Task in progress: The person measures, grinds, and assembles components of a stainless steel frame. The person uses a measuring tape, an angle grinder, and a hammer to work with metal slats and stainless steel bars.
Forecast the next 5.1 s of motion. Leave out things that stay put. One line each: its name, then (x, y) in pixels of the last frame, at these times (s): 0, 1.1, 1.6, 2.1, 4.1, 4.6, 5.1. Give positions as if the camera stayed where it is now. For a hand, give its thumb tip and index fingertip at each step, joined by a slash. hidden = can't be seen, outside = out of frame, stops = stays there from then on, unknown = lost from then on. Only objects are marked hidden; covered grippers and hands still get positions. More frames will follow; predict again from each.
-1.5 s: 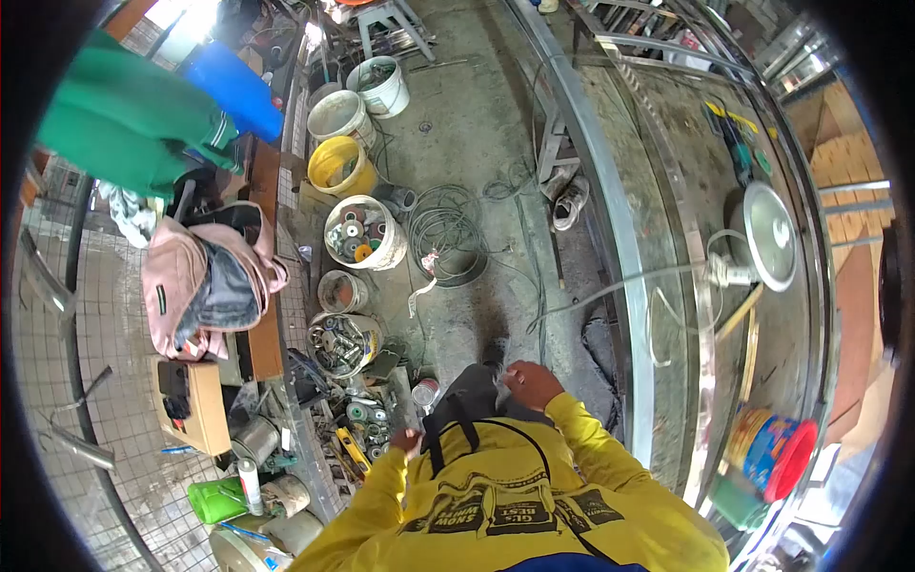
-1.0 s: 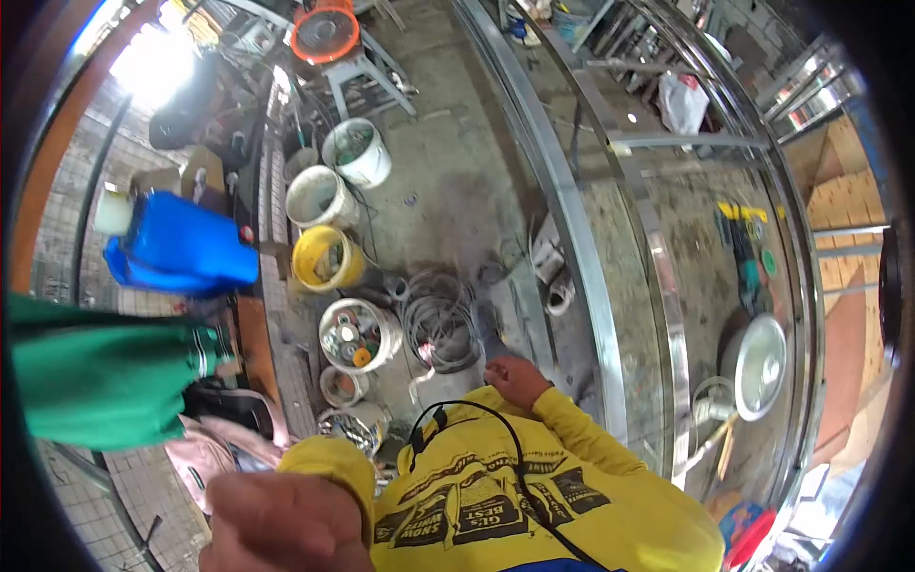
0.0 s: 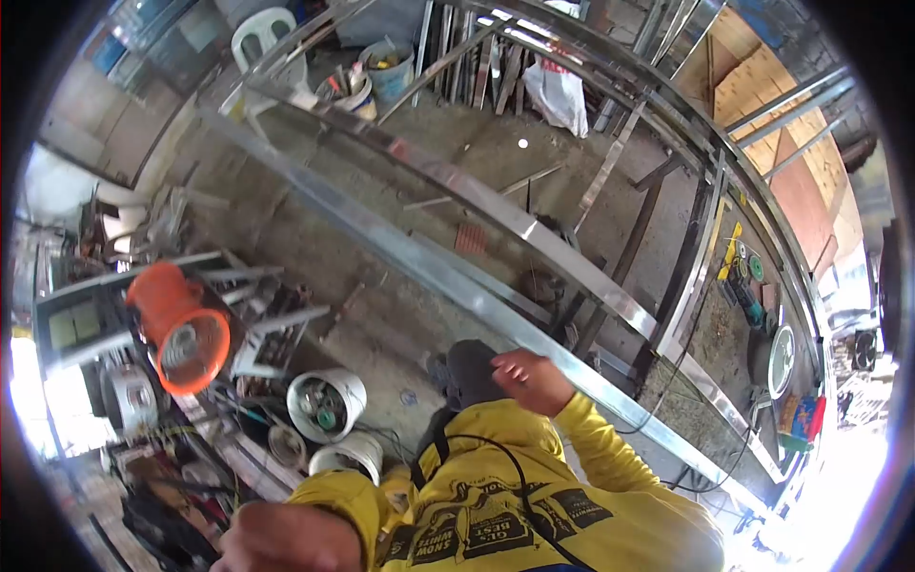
stainless steel square tube: (526, 180) (526, 180) (526, 180) (526, 180) hidden (456, 259) (341, 318)
black welding torch: (543, 222) (510, 220) (525, 193) (523, 213) stops
left hand: outside (353, 229)/(351, 227) (334, 222)/(335, 221) (343, 249)/(336, 258) unknown
right hand: (501, 376)/(498, 364) (518, 239)/(521, 238) (530, 208)/(532, 199) (509, 175)/(516, 169) unknown

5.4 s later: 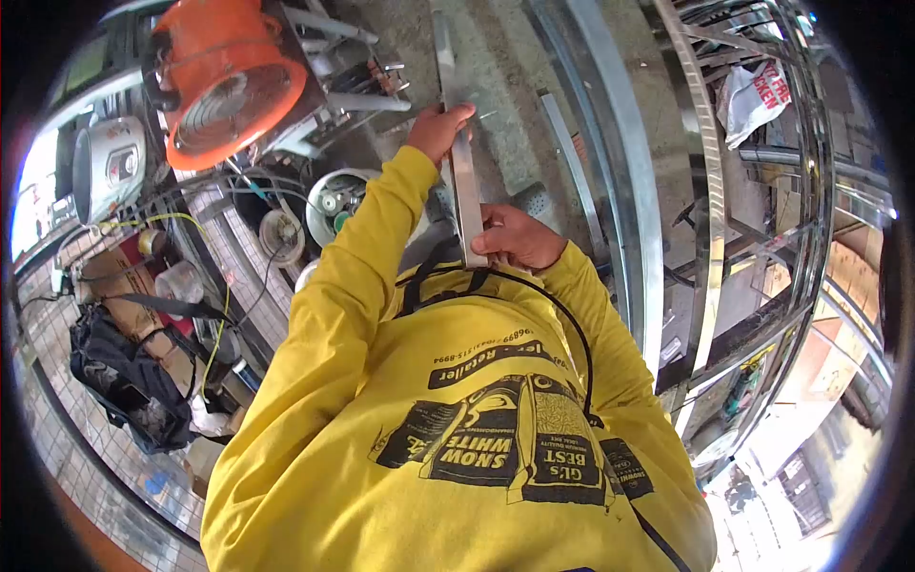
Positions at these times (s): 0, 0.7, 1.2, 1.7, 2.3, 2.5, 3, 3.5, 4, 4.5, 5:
stainless steel square tube: (457, 143) (809, 131) (779, 169) (754, 164) (781, 240) (780, 278) (782, 327) (787, 309) (797, 256) (838, 189) (823, 190)
left hand: (470, 105)/(464, 111) (764, 171)/(752, 147) (767, 186)/(762, 169) (785, 179)/(772, 166) (696, 267)/(686, 265) (696, 314)/(676, 310) (847, 306)/(835, 289) (807, 201)/(792, 187) (597, 203)/(582, 202) (571, 181)/(561, 184) (409, 111)/(408, 112)
right hand: (473, 246)/(460, 237) (705, 248)/(686, 227) (750, 178)/(740, 181) (777, 160)/(768, 156) (767, 254)/(764, 243) (764, 301)/(762, 287) (758, 345)/(758, 328) (748, 341)/(749, 323) (742, 316)/(742, 300) (772, 251)/(779, 237) (746, 245)/(751, 233)

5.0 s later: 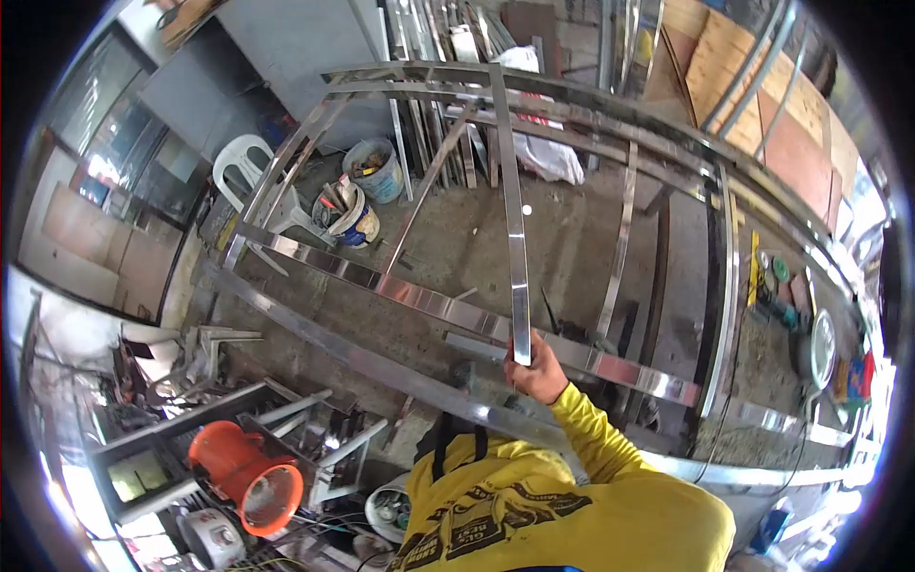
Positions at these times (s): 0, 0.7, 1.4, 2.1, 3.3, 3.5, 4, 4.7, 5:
stainless steel square tube: (513, 212) (524, 217) (530, 228) (574, 199) (747, 280) (725, 265) hidden hidden hidden
left hand: (320, 475)/(324, 473) (532, 241)/(514, 234) (519, 220)/(515, 228) (575, 245)/(573, 249) (469, 495)/(472, 490) (448, 514)/(449, 511) (454, 525)/(452, 522) (438, 505)/(438, 503) (433, 505)/(436, 505)
right hand: (508, 366)/(510, 348) (496, 301)/(505, 298) (481, 282)/(483, 289) (531, 309)/(542, 304) (739, 358)/(750, 363) (676, 349)/(685, 338) (373, 455)/(371, 450) (332, 426)/(334, 424) (317, 430)/(317, 423)

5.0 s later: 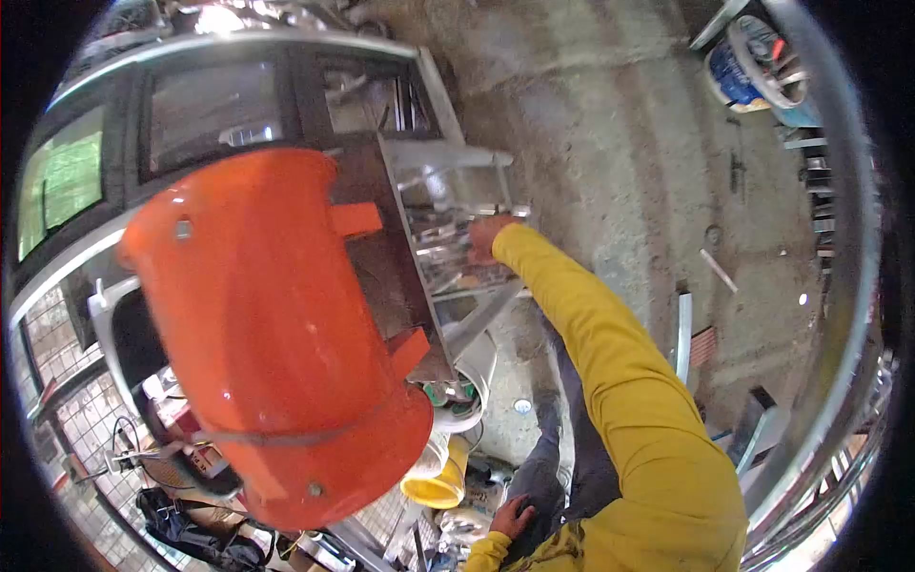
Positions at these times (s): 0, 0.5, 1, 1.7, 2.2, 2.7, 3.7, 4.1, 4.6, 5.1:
stainless steel square tube: (450, 240) (593, 408) hidden (832, 497) (834, 490) (839, 486) (824, 494) (799, 503) (796, 507) (824, 510)
left hand: (532, 508)/(526, 494) (534, 485)/(540, 473) outside (836, 496)/(830, 487) (837, 490)/(828, 483) (835, 489)/(827, 482) (813, 505)/(807, 497) (817, 503)/(809, 498) (819, 509)/(812, 503) (809, 518)/(805, 510)
right hand: (478, 257)/(482, 236) (611, 505)/(625, 474) outside (811, 512)/(801, 510) (812, 504)/(806, 500) (810, 506)/(805, 502) (808, 502)/(805, 499) (813, 499)/(808, 493) (814, 496)/(810, 489) (808, 523)/(808, 517)

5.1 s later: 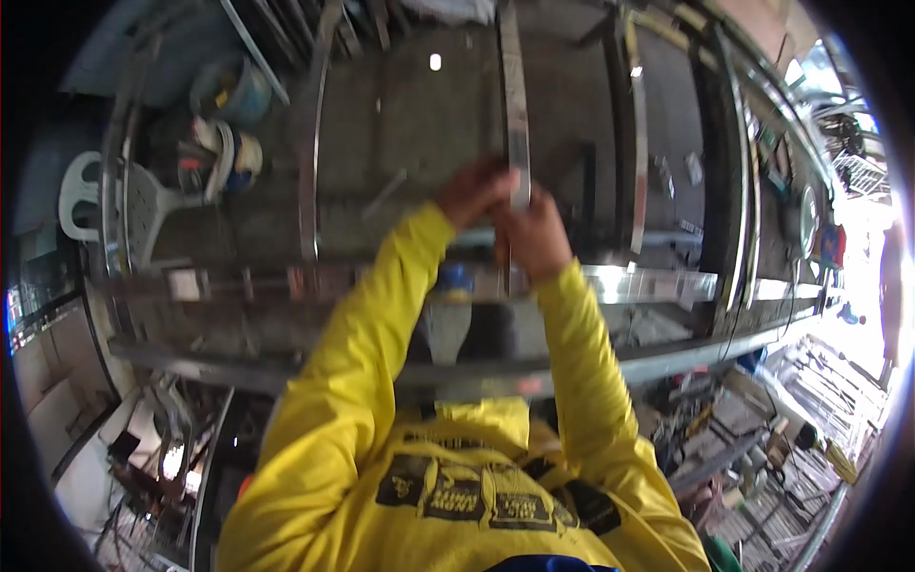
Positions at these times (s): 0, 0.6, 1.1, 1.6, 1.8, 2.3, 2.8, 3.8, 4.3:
stainless steel square tube: (516, 129) (501, 80) (483, 80) (487, 112) (488, 112) (520, 118) (511, 122) (503, 127) (504, 138)
left hand: (511, 178)/(517, 173) (516, 151)/(521, 157) (489, 133)/(492, 146) (489, 125)/(492, 142) (490, 124)/(494, 142) (522, 130)/(519, 139) (518, 120)/(519, 135) (507, 114)/(512, 132) (507, 115)/(513, 129)
right hand: (493, 203)/(491, 199) (503, 198)/(507, 198) (462, 189)/(464, 192) (458, 186)/(463, 188) (463, 183)/(471, 180) (496, 185)/(499, 187) (489, 191)/(490, 198) (496, 180)/(486, 189) (559, 164)/(516, 178)

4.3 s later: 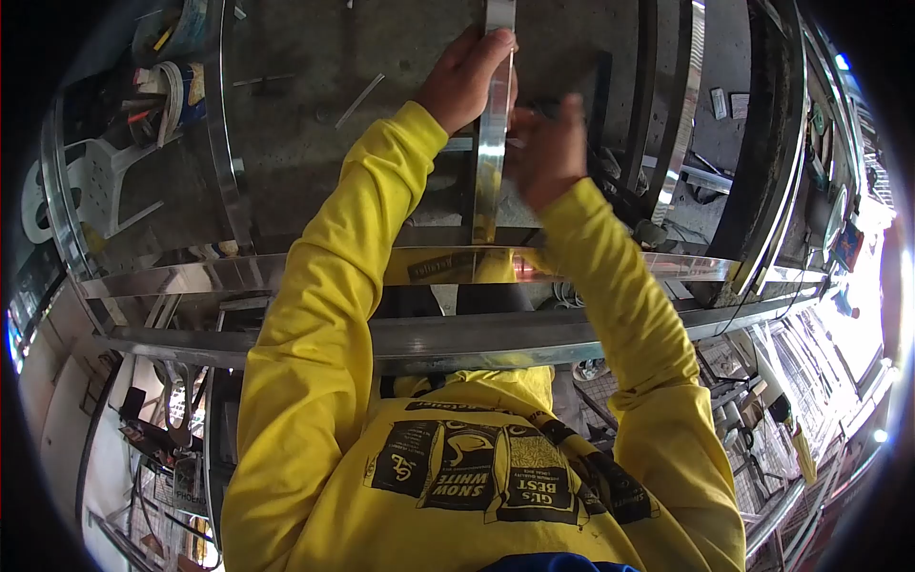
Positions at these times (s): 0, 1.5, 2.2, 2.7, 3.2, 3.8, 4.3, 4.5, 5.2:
stainless steel square tube: (499, 64) outside outside outside outside outside outside (496, 15) outside
left hand: (506, 33)/(515, 51) (524, 21)/(538, 41) (524, 54)/(501, 47) (518, 53)/(500, 50) (540, 57)/(516, 63) (533, 51)/(510, 49) (524, 60)/(505, 54) (527, 62)/(512, 53) (789, 125)/(764, 113)
right hand: (578, 101)/(515, 110) (454, 163)/(467, 180) (472, 185)/(486, 201) (448, 161)/(447, 184) (452, 159)/(465, 153) (395, 321)/(424, 291) (411, 323)/(424, 296) (430, 268)/(485, 245) (634, 239)/(644, 191)

